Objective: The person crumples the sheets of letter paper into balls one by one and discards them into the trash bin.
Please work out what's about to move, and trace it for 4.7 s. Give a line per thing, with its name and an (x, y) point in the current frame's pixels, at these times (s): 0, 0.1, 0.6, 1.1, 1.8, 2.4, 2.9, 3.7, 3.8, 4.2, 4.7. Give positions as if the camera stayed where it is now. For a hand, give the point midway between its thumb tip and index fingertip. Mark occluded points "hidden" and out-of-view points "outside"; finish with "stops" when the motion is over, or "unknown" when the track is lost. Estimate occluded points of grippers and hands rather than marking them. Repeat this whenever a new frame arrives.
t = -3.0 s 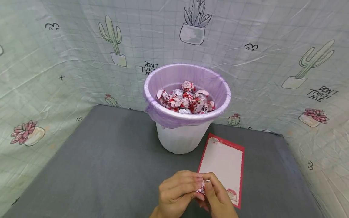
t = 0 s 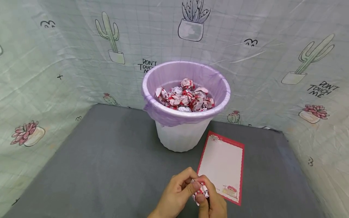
crumpled red and white paper ball: (200, 191) (200, 193) (200, 194) (202, 195) (205, 188) (202, 183) (201, 186) (201, 189) (202, 189) (202, 185) (196, 182)
left hand: (200, 187) (199, 187) (197, 189) (200, 191) (206, 193) (200, 184) (197, 183) (197, 188) (199, 188) (204, 190) (201, 187)
right hand: (198, 187) (199, 189) (192, 192) (199, 189) (205, 184) (202, 184) (200, 192) (199, 190) (199, 189) (200, 188) (197, 193)

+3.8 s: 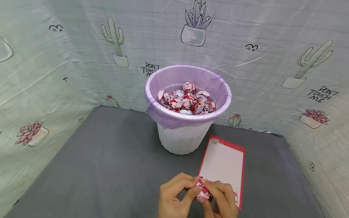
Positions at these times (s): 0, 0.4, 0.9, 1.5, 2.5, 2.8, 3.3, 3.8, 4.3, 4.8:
crumpled red and white paper ball: (203, 190) (203, 186) (197, 183) (199, 193) (200, 199) (199, 191) (204, 191) (206, 194) (206, 199) (206, 201)
left hand: (200, 189) (205, 191) (202, 189) (200, 199) (207, 197) (201, 186) (203, 188) (203, 191) (205, 196) (202, 197)
right hand: (201, 190) (201, 189) (199, 194) (197, 194) (204, 197) (197, 189) (202, 198) (200, 196) (204, 197) (201, 200)

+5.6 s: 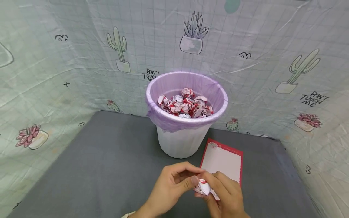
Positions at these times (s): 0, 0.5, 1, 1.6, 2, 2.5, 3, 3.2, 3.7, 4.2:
crumpled red and white paper ball: (204, 188) (225, 167) (228, 142) (224, 108) (214, 85) (183, 74) (176, 90) stops
left hand: (199, 176) (162, 122) (158, 101) (158, 103) (158, 103) (158, 103) (158, 104) (158, 104) (159, 111) (159, 133)
right hand: (200, 185) (221, 165) (225, 139) (221, 105) (209, 81) (190, 63) (199, 84) (214, 101) (233, 143) (234, 159)

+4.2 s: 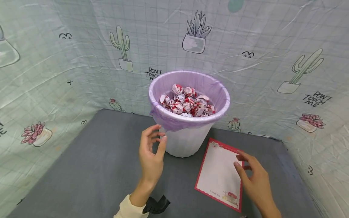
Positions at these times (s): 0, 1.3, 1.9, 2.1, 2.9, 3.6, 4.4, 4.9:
red-bordered letter paper sheet: (220, 173) (220, 173) (218, 176) (218, 178) (229, 175) (216, 168) (215, 167) (203, 183)
left hand: (161, 133) (196, 169) (198, 171) (198, 173) (213, 178) (215, 189) (200, 173) (186, 166)
right hand: (235, 158) (226, 167) (220, 173) (218, 174) (220, 170) (212, 179) (222, 183) (221, 190)

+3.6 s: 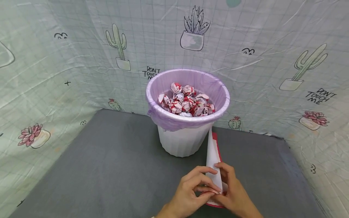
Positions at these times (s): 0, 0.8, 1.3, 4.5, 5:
red-bordered letter paper sheet: (215, 170) (214, 169) (201, 187) (201, 190) (186, 188)
left hand: (215, 191) (198, 175) (183, 168) (202, 186) (185, 184)
right hand: (211, 180) (222, 184) (221, 192) (213, 202) (198, 185)

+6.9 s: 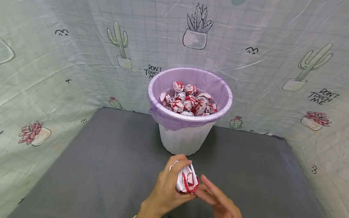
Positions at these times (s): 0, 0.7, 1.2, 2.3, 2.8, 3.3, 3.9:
red-bordered letter paper sheet: (185, 179) (183, 186) (176, 195) (202, 200) (210, 204) (215, 204) (211, 192)
left hand: (193, 176) (192, 179) (172, 180) (197, 187) (208, 205) (215, 207) (209, 195)
right hand: (211, 194) (203, 184) (184, 198) (205, 198) (211, 202) (216, 201) (214, 190)

